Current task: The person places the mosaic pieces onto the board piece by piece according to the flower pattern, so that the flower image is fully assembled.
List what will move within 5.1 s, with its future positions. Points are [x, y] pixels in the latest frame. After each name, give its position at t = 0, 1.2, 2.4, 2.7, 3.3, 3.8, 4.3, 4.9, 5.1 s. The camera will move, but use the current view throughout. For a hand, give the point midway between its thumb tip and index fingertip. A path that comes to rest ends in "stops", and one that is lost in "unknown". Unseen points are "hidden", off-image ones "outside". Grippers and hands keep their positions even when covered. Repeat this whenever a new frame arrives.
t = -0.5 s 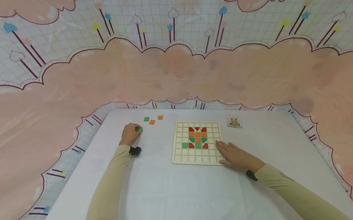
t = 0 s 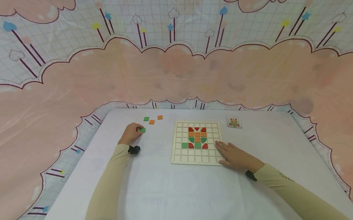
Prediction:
green square tile: [143, 130] [179, 135] [209, 144] stops
left hand: [139, 131] [175, 136] [207, 145] [208, 146] [207, 146] [191, 138] [155, 129] [134, 136] [134, 138]

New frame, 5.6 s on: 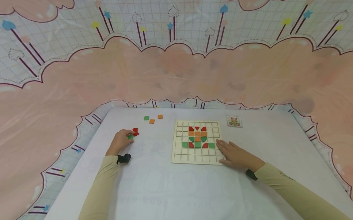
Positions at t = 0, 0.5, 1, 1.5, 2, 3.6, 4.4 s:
green square tile: [131, 137] [130, 138] [131, 138] [137, 136] [162, 136] [198, 151] [198, 152]
left hand: [131, 137] [127, 137] [126, 138] [133, 136] [158, 137] [194, 152] [191, 147]

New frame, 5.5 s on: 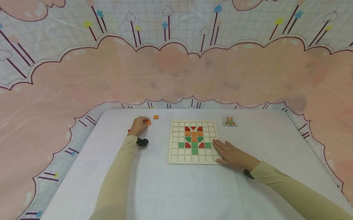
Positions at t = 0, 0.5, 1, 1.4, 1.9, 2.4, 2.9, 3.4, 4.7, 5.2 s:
orange square tile: [148, 123] [149, 124] [155, 128] [171, 136] [184, 148] [188, 151] stops
left hand: [145, 123] [145, 125] [151, 129] [167, 137] [180, 149] [184, 152] [183, 151] [164, 125] [152, 118] [152, 120]

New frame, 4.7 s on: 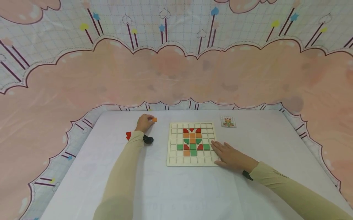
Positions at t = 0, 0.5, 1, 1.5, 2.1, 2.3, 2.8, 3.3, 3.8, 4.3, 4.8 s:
orange square tile: [154, 120] [154, 122] [154, 126] [160, 132] [187, 145] [194, 149] [199, 152] stops
left hand: [150, 120] [150, 123] [150, 127] [157, 133] [183, 146] [190, 149] [195, 153] [195, 153] [196, 153] [188, 148] [155, 134]

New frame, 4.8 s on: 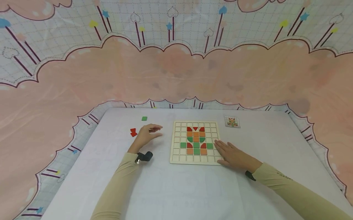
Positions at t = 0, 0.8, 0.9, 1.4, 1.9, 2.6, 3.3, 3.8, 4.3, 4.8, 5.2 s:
red quarter-circle tile: [134, 134] [134, 135] [135, 136] [145, 139] [152, 142] [153, 142] [150, 144] [152, 144] [157, 144] [178, 149] [183, 151]
left hand: [159, 131] [131, 135] [132, 136] [142, 138] [149, 142] [152, 143] [146, 145] [148, 144] [154, 145] [175, 150] [180, 151]

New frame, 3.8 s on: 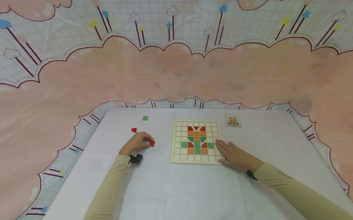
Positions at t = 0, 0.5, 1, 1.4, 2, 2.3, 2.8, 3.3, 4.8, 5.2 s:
red quarter-circle tile: [152, 144] [158, 144] [179, 149] [183, 150] stops
red quarter-circle tile: [134, 130] [134, 130] [134, 130] [134, 130] [134, 130] [134, 130] [134, 130] hidden [142, 135] [142, 135]
left hand: [149, 144] [155, 144] [176, 149] [181, 151] [180, 150] [180, 150] [176, 146] [147, 125] [138, 136] [138, 136]

